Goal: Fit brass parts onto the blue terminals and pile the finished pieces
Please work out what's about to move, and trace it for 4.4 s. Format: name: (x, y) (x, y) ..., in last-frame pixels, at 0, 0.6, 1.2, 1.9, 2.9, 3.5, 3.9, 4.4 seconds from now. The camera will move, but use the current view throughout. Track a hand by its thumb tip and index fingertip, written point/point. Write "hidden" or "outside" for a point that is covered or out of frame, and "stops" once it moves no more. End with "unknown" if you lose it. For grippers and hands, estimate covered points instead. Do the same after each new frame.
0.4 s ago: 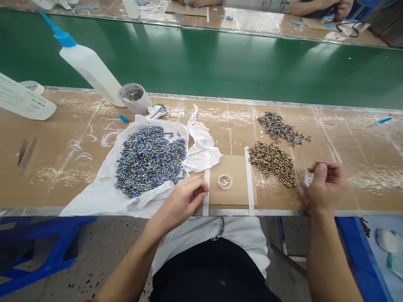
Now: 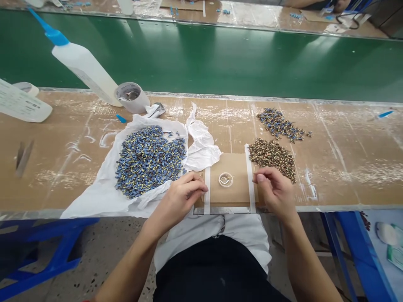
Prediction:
thin wooden glue stick: (227, 180) (227, 179) (229, 176) (230, 189) (226, 189) (232, 179) stops
small blue terminal: (206, 190) (212, 192) (216, 192) (223, 193) (222, 193) (220, 192) stops
left hand: (202, 189)/(207, 194) (211, 192)/(219, 191) (217, 195)/(220, 193) (221, 194)/(225, 195) (221, 194)/(224, 197) (219, 194)/(222, 192) (218, 194)/(219, 193) (218, 193)/(218, 193)
right hand: (258, 178)/(255, 175) (232, 179)/(230, 180) (236, 176)/(233, 180) (240, 189)/(237, 188) (232, 191)/(228, 192) (242, 181)/(237, 181) (256, 177)/(253, 171) (273, 173)/(267, 170)

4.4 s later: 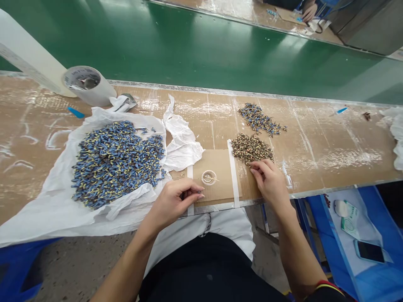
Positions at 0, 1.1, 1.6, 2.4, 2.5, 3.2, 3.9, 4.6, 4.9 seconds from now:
small blue terminal: (202, 193) (218, 199) (224, 215) (235, 212) (243, 206) (334, 166) (338, 167) (306, 182) (295, 183)
small brass part: (250, 166) (222, 194) (228, 213) (243, 208) (253, 198) (346, 162) (335, 163) (311, 178) (299, 180)
left hand: (201, 194)/(201, 194) (219, 200)/(217, 206) (224, 216)/(223, 224) (227, 214)/(222, 229) (239, 205)/(236, 219) (337, 164)/(326, 180) (348, 170)/(325, 192) (303, 178)/(300, 209) (285, 175)/(282, 207)
right hand: (254, 169)/(249, 166) (227, 197)/(223, 194) (234, 216)/(231, 218) (249, 212)/(243, 222) (262, 205)/(253, 212) (374, 167)/(344, 183) (364, 158)/(330, 191) (316, 181)/(293, 204) (306, 177)/(290, 205)

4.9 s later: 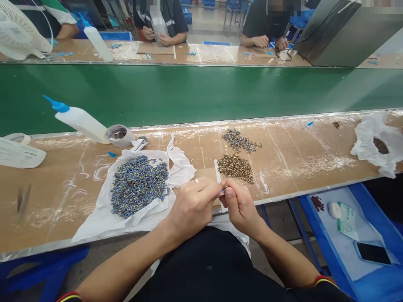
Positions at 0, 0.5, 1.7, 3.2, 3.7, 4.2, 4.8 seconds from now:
pile of assembled blue-and-brass pieces: (240, 142) (240, 142) (237, 139) (222, 109) (226, 106) (228, 106) (234, 118)
small blue terminal: (222, 192) (219, 179) hidden hidden hidden hidden hidden
small brass part: (224, 190) (223, 176) hidden hidden hidden hidden hidden
left hand: (215, 189)/(216, 203) (221, 180)/(218, 198) (148, 179)/(149, 180) (147, 182)/(147, 182) unknown
right hand: (225, 189)/(224, 202) (232, 173)/(222, 193) (243, 148)/(250, 136) (205, 123)/(207, 112) (223, 115)/(233, 104) (226, 106)/(233, 101) (260, 177)/(260, 171)

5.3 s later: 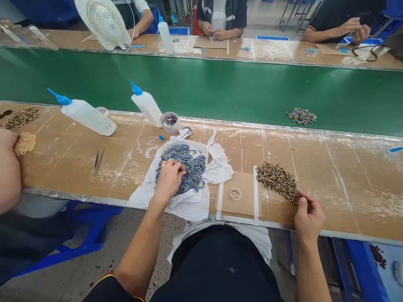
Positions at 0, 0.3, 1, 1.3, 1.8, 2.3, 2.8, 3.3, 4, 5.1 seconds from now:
small blue terminal: hidden (183, 167) (204, 186) (220, 194) (220, 205) (228, 205) stops
left hand: (184, 172)/(184, 173) (182, 168)/(178, 171) (205, 187)/(199, 184) (220, 196)/(221, 194) (223, 206)/(218, 208) (230, 206)/(230, 205) (229, 205)/(230, 202) (232, 207)/(233, 207) stops
right hand: (304, 199)/(300, 193) (306, 199)/(301, 194) (309, 202)/(305, 196) (296, 202)/(290, 197) (249, 200)/(246, 194) (236, 192)/(233, 193) (236, 191)/(234, 192) (251, 193)/(248, 193) (246, 201)/(243, 200) (250, 198)/(247, 197)

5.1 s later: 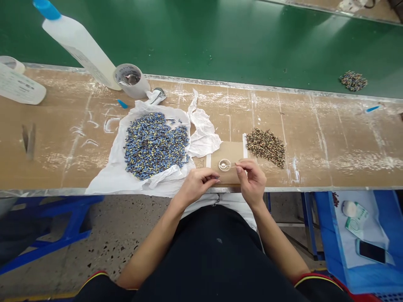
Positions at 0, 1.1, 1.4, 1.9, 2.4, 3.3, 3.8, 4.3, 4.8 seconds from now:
small blue terminal: (218, 179) (211, 177) (219, 185) (240, 199) (242, 195) (242, 199) (244, 198) (238, 189) (249, 197)
small brass part: hidden (281, 165) (288, 169) (263, 194) (248, 191) (245, 196) (246, 193) (245, 187) (251, 192)
left hand: (219, 180)/(220, 180) (209, 178)/(210, 177) (218, 188)/(217, 185) (240, 203)/(243, 200) (240, 198)/(242, 199) (239, 199)/(238, 205) (240, 197)/(240, 203) (239, 193)/(233, 203) (250, 201)/(241, 212)
right hand: (239, 169)/(236, 168) (282, 167)/(281, 166) (287, 171)/(288, 171) (267, 197)/(264, 189) (249, 196)/(248, 192) (247, 199)/(248, 202) (248, 199)/(248, 201) (253, 190)/(245, 188) (254, 195)/(249, 210)

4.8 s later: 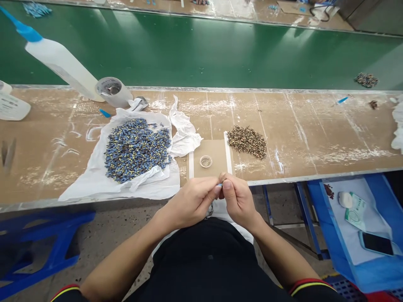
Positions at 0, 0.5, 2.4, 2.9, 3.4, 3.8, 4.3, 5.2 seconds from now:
left hand: (220, 189)/(213, 201) (217, 193)/(217, 205) outside outside (96, 185)/(102, 184) (120, 175)/(121, 175) (120, 169)/(119, 171) (187, 168)/(189, 163)

